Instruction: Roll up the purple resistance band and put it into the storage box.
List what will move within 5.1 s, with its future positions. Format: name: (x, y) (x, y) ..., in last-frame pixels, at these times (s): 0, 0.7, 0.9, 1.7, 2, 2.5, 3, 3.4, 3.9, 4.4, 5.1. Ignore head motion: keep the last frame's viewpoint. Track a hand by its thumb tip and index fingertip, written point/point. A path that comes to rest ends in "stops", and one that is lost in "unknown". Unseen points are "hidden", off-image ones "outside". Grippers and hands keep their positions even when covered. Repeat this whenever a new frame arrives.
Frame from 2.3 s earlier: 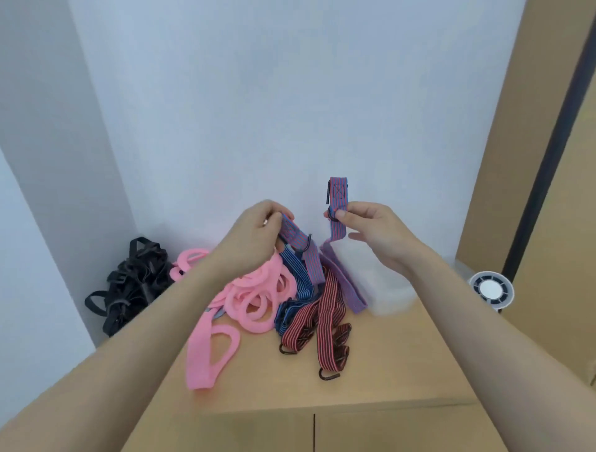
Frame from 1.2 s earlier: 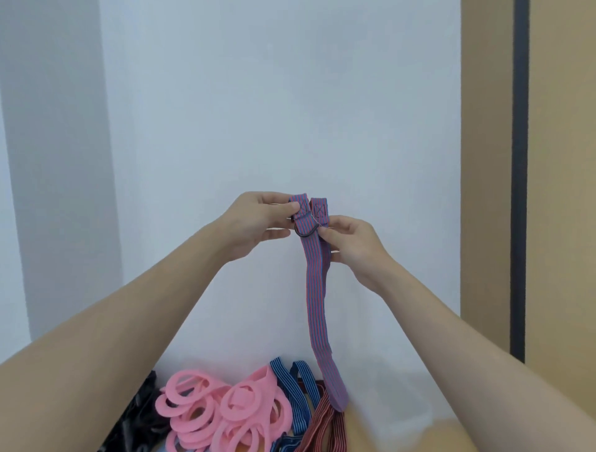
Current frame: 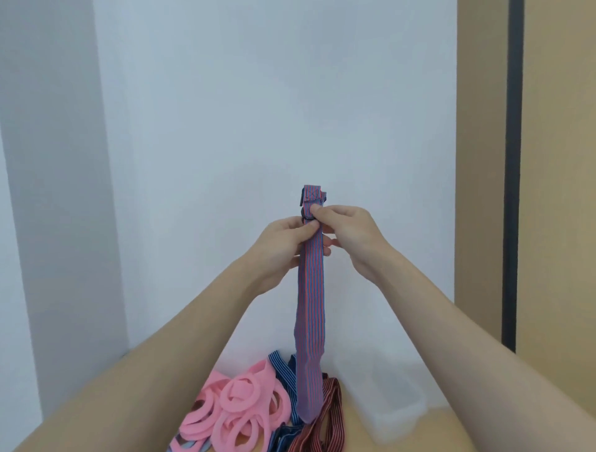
purple striped resistance band: (311, 289) (274, 292) (273, 287) (286, 299) (294, 286) (308, 292) (305, 295) (315, 297) (308, 301) (305, 303) (297, 263)
left hand: (316, 224)/(324, 231) (308, 225)/(305, 233) (293, 221)/(297, 207) (298, 226)/(303, 220) (297, 212)/(313, 212) (308, 219)/(316, 223) (307, 255)/(308, 211) (309, 250)/(301, 214) (294, 231)/(302, 240) (292, 230)/(303, 241) (292, 241)/(302, 250)
right hand: (310, 207)/(307, 226) (313, 223)/(306, 224) (313, 218)/(309, 224) (302, 231)/(301, 229) (296, 227)/(295, 222) (306, 224)/(292, 231) (306, 236)/(292, 238) (306, 252)/(299, 249) (298, 245)/(287, 261) (297, 249)/(284, 276) (285, 264)/(288, 289)

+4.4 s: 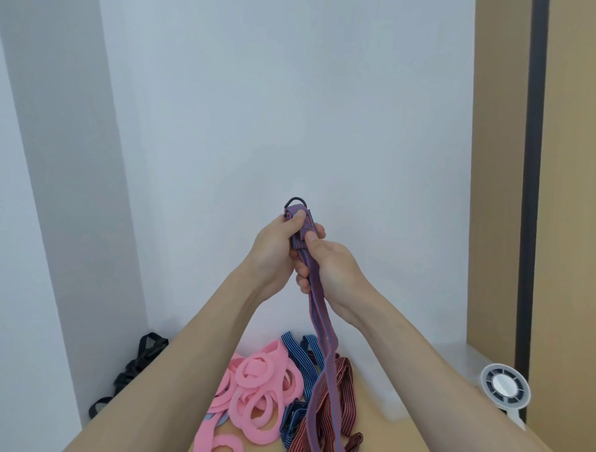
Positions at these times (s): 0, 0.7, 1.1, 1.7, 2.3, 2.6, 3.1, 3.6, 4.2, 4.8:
purple striped resistance band: (315, 284) (307, 245) (292, 261) (297, 277) (304, 262) (309, 280) (303, 279) (319, 281) (318, 276) (310, 288)
left hand: (301, 212)/(313, 223) (302, 223)/(312, 232) (284, 224)/(291, 230) (301, 273)/(308, 273) (300, 246)/(321, 260) (310, 254)/(317, 259) (304, 245)/(305, 235) (300, 284)/(327, 274) (301, 260)/(314, 275) (315, 263)/(312, 273)
right hand: (307, 231)/(294, 258) (295, 246)/(298, 270) (290, 280)/(292, 283) (306, 268)/(308, 248) (317, 275)/(311, 249) (308, 287)/(311, 258) (303, 285)/(298, 294) (328, 268)/(299, 295) (327, 267)/(300, 272) (299, 292)/(299, 307)

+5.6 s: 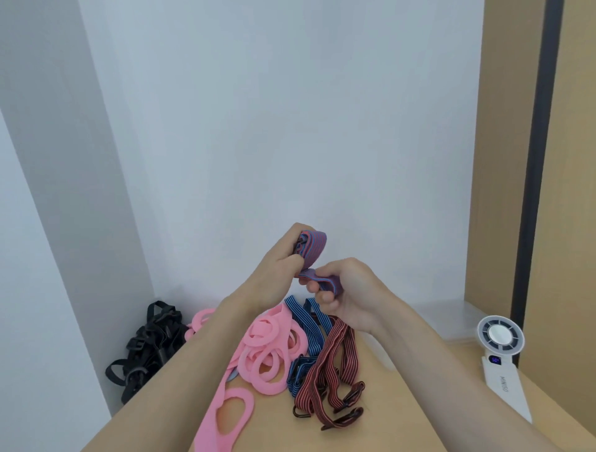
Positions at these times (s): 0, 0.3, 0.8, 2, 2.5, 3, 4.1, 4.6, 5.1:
purple striped resistance band: (313, 256) (328, 281) (323, 267) (398, 291) (386, 300) (391, 298) (371, 353) stops
red striped resistance band: (332, 373) (332, 373) (332, 373) (334, 353) (327, 348) (330, 340) stops
red striped resistance band: (306, 396) (306, 396) (306, 396) (300, 390) (299, 375) (293, 373) stops
clear plastic storage box: (380, 351) (380, 351) (380, 351) (380, 351) (380, 351) (400, 352) (391, 363) stops
left hand: (296, 267)/(315, 247) (311, 277)/(323, 275) (324, 264)/(328, 263) (387, 394)/(364, 334) (402, 369)/(383, 335) (376, 374)/(363, 366) (376, 381)/(363, 343) stops
right hand: (316, 274)/(300, 281) (323, 250)/(309, 275) (331, 268)/(316, 273) (407, 290)/(411, 290) (396, 295)/(399, 298) (403, 296)/(406, 296) (360, 339)/(360, 330) (366, 336)/(369, 339) (363, 338)/(367, 341)

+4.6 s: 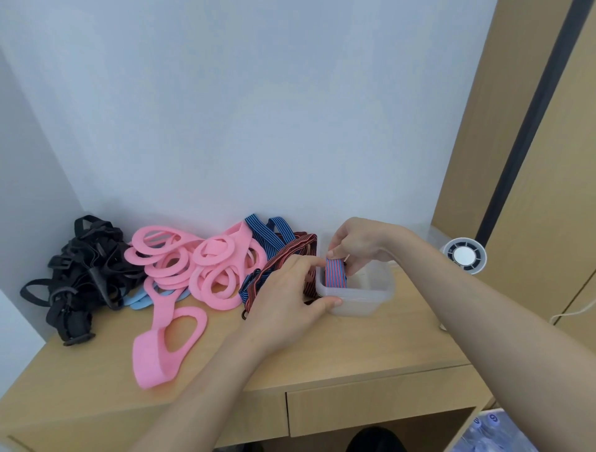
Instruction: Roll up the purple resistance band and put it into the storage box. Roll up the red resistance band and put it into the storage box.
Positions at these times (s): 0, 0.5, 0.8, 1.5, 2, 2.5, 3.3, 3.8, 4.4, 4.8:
red striped resistance band: (282, 257) (282, 257) (282, 257) (282, 257) (276, 263) (265, 263) (224, 237) (187, 187) (198, 158) (203, 191)
left hand: (337, 300)/(326, 264) (337, 298)/(326, 262) (340, 299)/(328, 262) (323, 294)/(312, 253) (265, 296)/(272, 271) (207, 280)/(221, 262) (171, 229)/(181, 223) (153, 156)/(170, 91) (111, 111)/(162, 78) (150, 134)/(164, 108)
right hand: (331, 256)/(333, 260) (327, 259)/(331, 261) (332, 254)/(336, 258) (348, 234)/(336, 240) (272, 296)/(258, 295) (264, 318)/(254, 292) (250, 231)/(216, 194) (220, 146)/(193, 96) (222, 73)/(204, 41) (230, 120)/(216, 82)

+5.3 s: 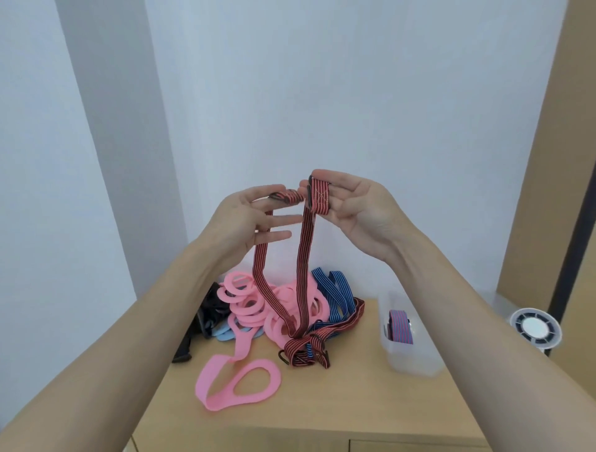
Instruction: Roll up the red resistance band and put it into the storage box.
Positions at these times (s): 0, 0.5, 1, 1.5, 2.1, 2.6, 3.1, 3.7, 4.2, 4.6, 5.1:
red striped resistance band: (304, 256) (322, 242) (302, 205) (309, 218) (328, 237) (319, 227) (318, 242) (331, 192) (334, 203) (335, 195) (409, 207)
left hand: (273, 224)/(286, 194) (287, 184)/(291, 195) (303, 112)/(301, 124) (318, 96)/(310, 112) (315, 125)/(329, 139) (314, 137)/(334, 148) (325, 163)/(336, 169) (327, 174)/(341, 170) (320, 189)/(340, 186) (320, 170)/(345, 168) (407, 158)/(438, 153)
right hand: (332, 220)/(311, 182) (321, 162)/(326, 181) (311, 111)/(311, 128) (326, 68)/(317, 100) (337, 124)/(335, 129) (326, 138)/(325, 134) (331, 143)/(329, 137) (343, 161)/(336, 181) (336, 195)/(326, 196) (349, 171)/(330, 188) (442, 191)/(430, 179)

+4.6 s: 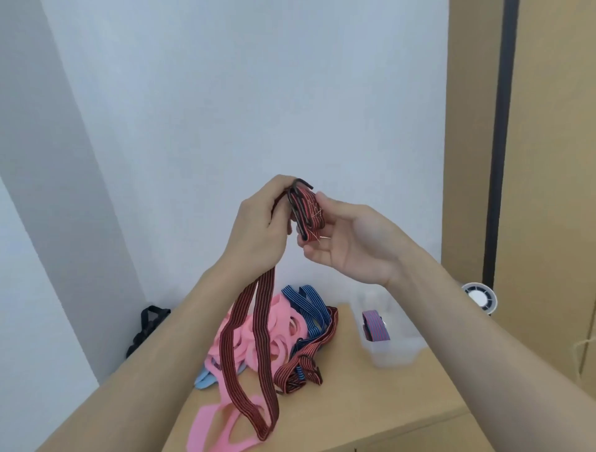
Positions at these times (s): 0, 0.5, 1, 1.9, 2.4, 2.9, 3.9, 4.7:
red striped resistance band: (303, 219) (370, 221) (352, 219) (304, 385) (389, 414) (372, 390) outside outside
left hand: (283, 197)/(307, 192) (361, 178)/(386, 171) (347, 166)/(371, 153) (312, 318)/(321, 318) (398, 349)/(410, 370) (375, 410)/(384, 426) outside outside
right hand: (312, 196)/(298, 213) (396, 204)/(384, 195) (360, 171)/(354, 159) (319, 290)/(312, 291) (410, 330)/(399, 316) (380, 393)/(365, 373) outside outside

